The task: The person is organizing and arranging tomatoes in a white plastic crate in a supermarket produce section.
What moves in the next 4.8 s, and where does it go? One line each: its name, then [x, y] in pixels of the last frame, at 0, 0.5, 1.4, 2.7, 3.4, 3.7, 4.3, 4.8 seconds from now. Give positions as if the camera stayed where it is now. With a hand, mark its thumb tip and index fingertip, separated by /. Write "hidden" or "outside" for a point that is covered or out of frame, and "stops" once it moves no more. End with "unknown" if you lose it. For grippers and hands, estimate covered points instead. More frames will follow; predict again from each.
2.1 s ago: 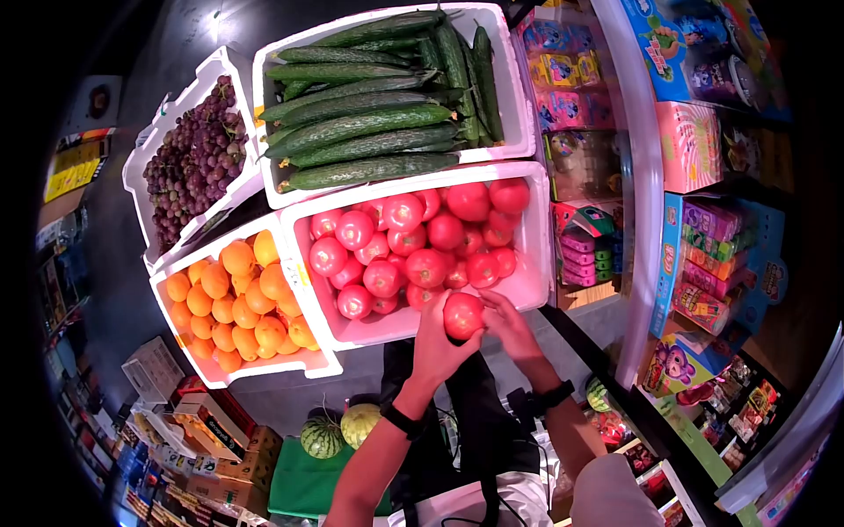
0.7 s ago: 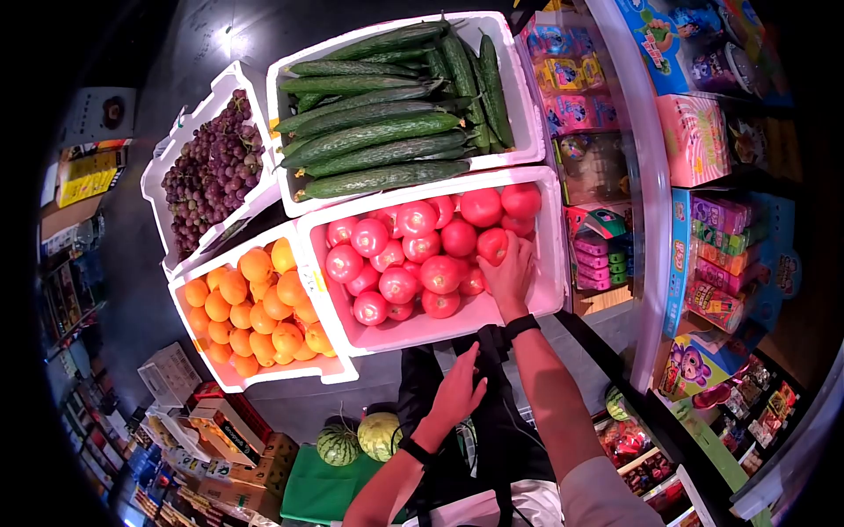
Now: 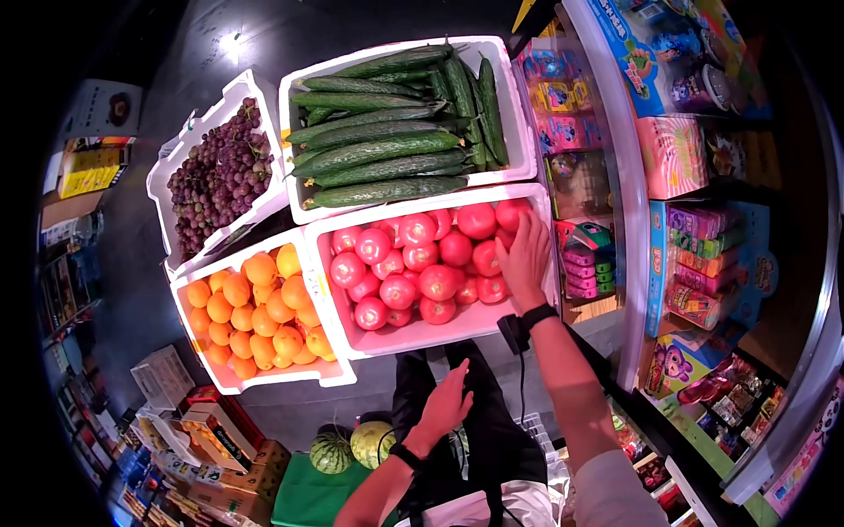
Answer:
red tomato: [513, 215] [511, 215] [471, 347] [471, 303] stops
left hand: [472, 392]/[466, 356] [466, 385]/[460, 350] [480, 367]/[457, 323] [457, 359]/[451, 330] [451, 361]/[447, 331] [448, 350]/[442, 321] [435, 331]/[426, 304] [433, 325]/[425, 297]
right hand: [499, 236]/[523, 208] [502, 226]/[522, 194] [480, 348]/[482, 324] [462, 315]/[479, 282] [459, 312]/[473, 277] [464, 311]/[477, 273] [458, 250]/[448, 235] [467, 261]/[446, 242]

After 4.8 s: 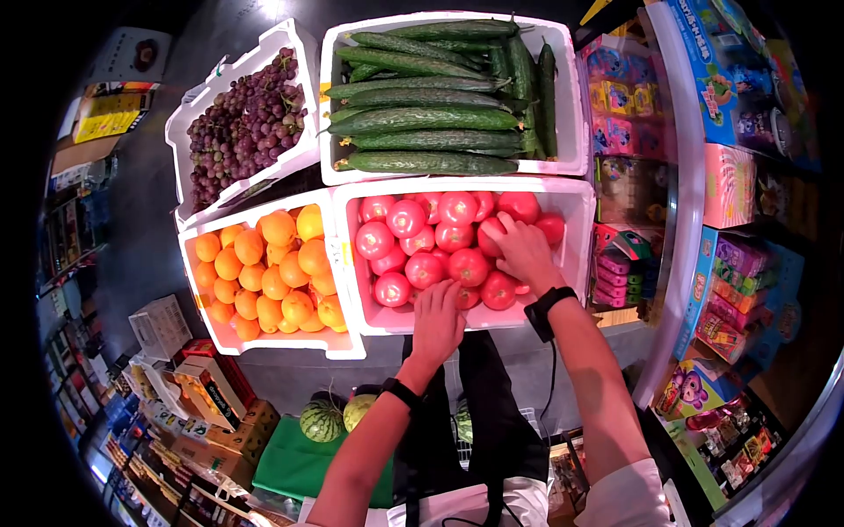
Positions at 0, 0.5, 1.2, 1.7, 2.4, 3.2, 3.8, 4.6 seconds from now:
red tomato: [493, 236] [504, 290] [515, 251] [491, 235] stops
red tomato: [550, 228] [550, 228] [550, 228] [550, 228] [543, 229] [547, 228] [559, 228] [513, 301]
left hand: [460, 311]/[457, 280] [504, 323]/[486, 271] [488, 317]/[480, 278] [482, 359]/[483, 326] [479, 363]/[482, 332] unknown
right hand: [504, 249]/[486, 226] [499, 309]/[528, 260] [503, 273]/[531, 233] [496, 255]/[491, 213] [548, 235]/[549, 210] [551, 224]/[550, 214] [546, 247]/[568, 214] [512, 325]/[526, 276]

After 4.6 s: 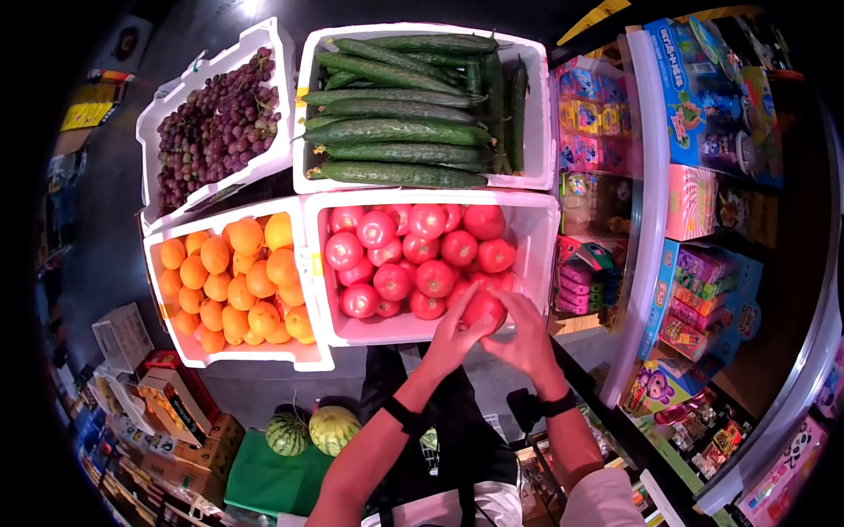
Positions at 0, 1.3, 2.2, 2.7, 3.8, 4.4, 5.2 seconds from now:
red tomato: [483, 311] [513, 233] hidden hidden [519, 227] hidden hidden
large red tomato: [484, 221] [484, 221] [481, 218] [494, 222] [514, 278] [497, 226] [485, 219]
left hand: [492, 316]/[482, 282] [470, 382]/[466, 357] [457, 365]/[457, 344] [475, 322]/[472, 301] [502, 306]/[507, 258] [468, 249]/[463, 238] [462, 263]/[473, 235]
right hand: [481, 333]/[495, 286] [515, 236]/[512, 209] [466, 222]/[505, 191] [478, 231]/[510, 206] [506, 286]/[514, 260] [480, 239]/[515, 210] [472, 230]/[504, 199]

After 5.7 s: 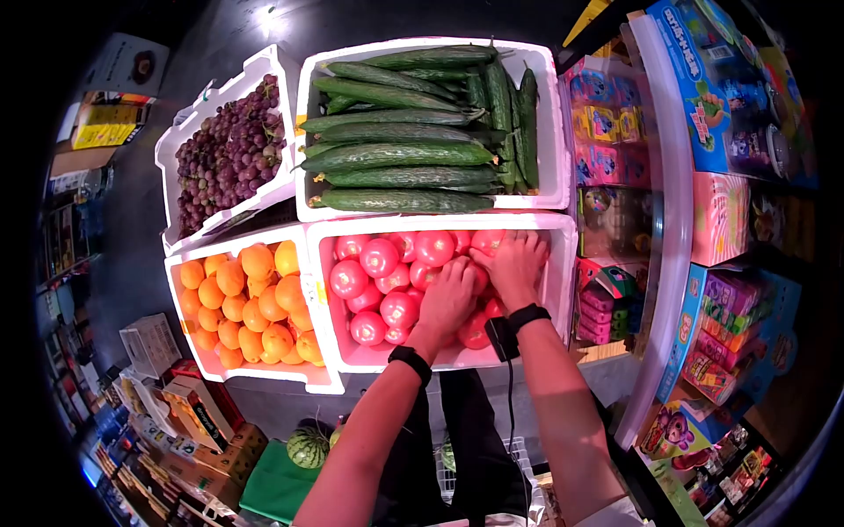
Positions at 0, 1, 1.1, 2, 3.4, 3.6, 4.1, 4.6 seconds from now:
red tomato: [434, 246] [434, 246] [434, 246] [434, 246] [435, 246] [435, 247] [497, 353] [533, 346]
left hand: [472, 291]/[470, 264] [478, 295]/[470, 256] [479, 295]/[470, 256] [438, 269]/[413, 236] [448, 259]/[414, 226] [446, 261]/[412, 228] [492, 368]/[495, 330] [477, 348]/[482, 323]
right hand: [474, 250]/[510, 225] [535, 254]/[526, 231] [533, 251]/[528, 232] [510, 279]/[532, 264] [491, 286]/[525, 262] [489, 287]/[527, 262] [492, 375]/[510, 334] [515, 354]/[541, 322]

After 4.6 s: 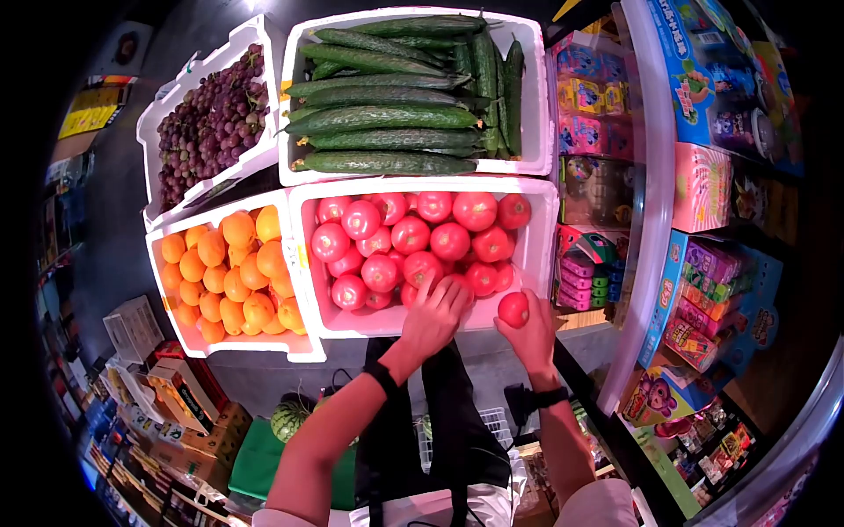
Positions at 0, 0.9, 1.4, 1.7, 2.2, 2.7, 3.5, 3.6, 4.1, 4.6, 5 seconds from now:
red tomato: [514, 310] [510, 269] stops
left hand: [458, 311]/[463, 286] [460, 311]/[466, 284] [432, 362]/[436, 334] [412, 392]/[412, 368] [414, 392]/[413, 380] [417, 360]/[417, 346] [382, 364]/[384, 347] [379, 360]/[382, 343] [376, 333]/[376, 308] [386, 284]/[391, 253] [365, 294]/[359, 263]
right hand: [496, 317]/[523, 286] [502, 284]/[515, 247] [503, 282]/[514, 245] [517, 281]/[523, 252] [506, 281]/[509, 257] [441, 306]/[467, 274] [435, 296]/[450, 254] [425, 287]/[421, 252] [416, 288]/[411, 249] stops

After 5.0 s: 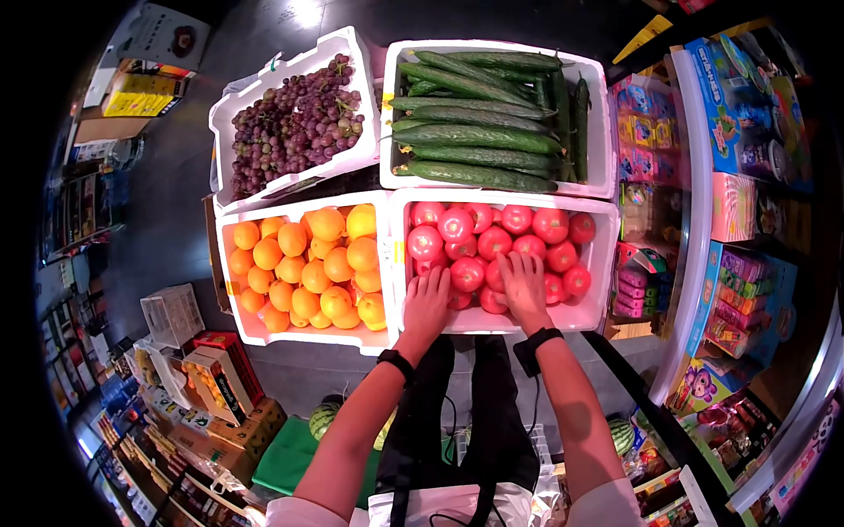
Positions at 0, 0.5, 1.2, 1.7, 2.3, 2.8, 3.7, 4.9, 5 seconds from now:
red tomato: [502, 274] [502, 275] [507, 242] [501, 221] [504, 225] [504, 225] [504, 225] [508, 220] [510, 220]
left hand: [451, 292]/[451, 263] [448, 305]/[436, 277] [446, 302]/[439, 269] [445, 305]/[437, 270] [399, 337]/[400, 350] [410, 380]/[411, 377] [413, 415]/[411, 410] [460, 285]/[451, 269] [460, 291]/[453, 276]
right hand: [495, 288]/[498, 251] [497, 291]/[499, 252] [496, 262]/[518, 227] [486, 229]/[520, 203] [585, 366]/[579, 371] [593, 405]/[580, 409] [524, 259]/[522, 235] [494, 227]/[523, 203] [499, 232]/[524, 201]

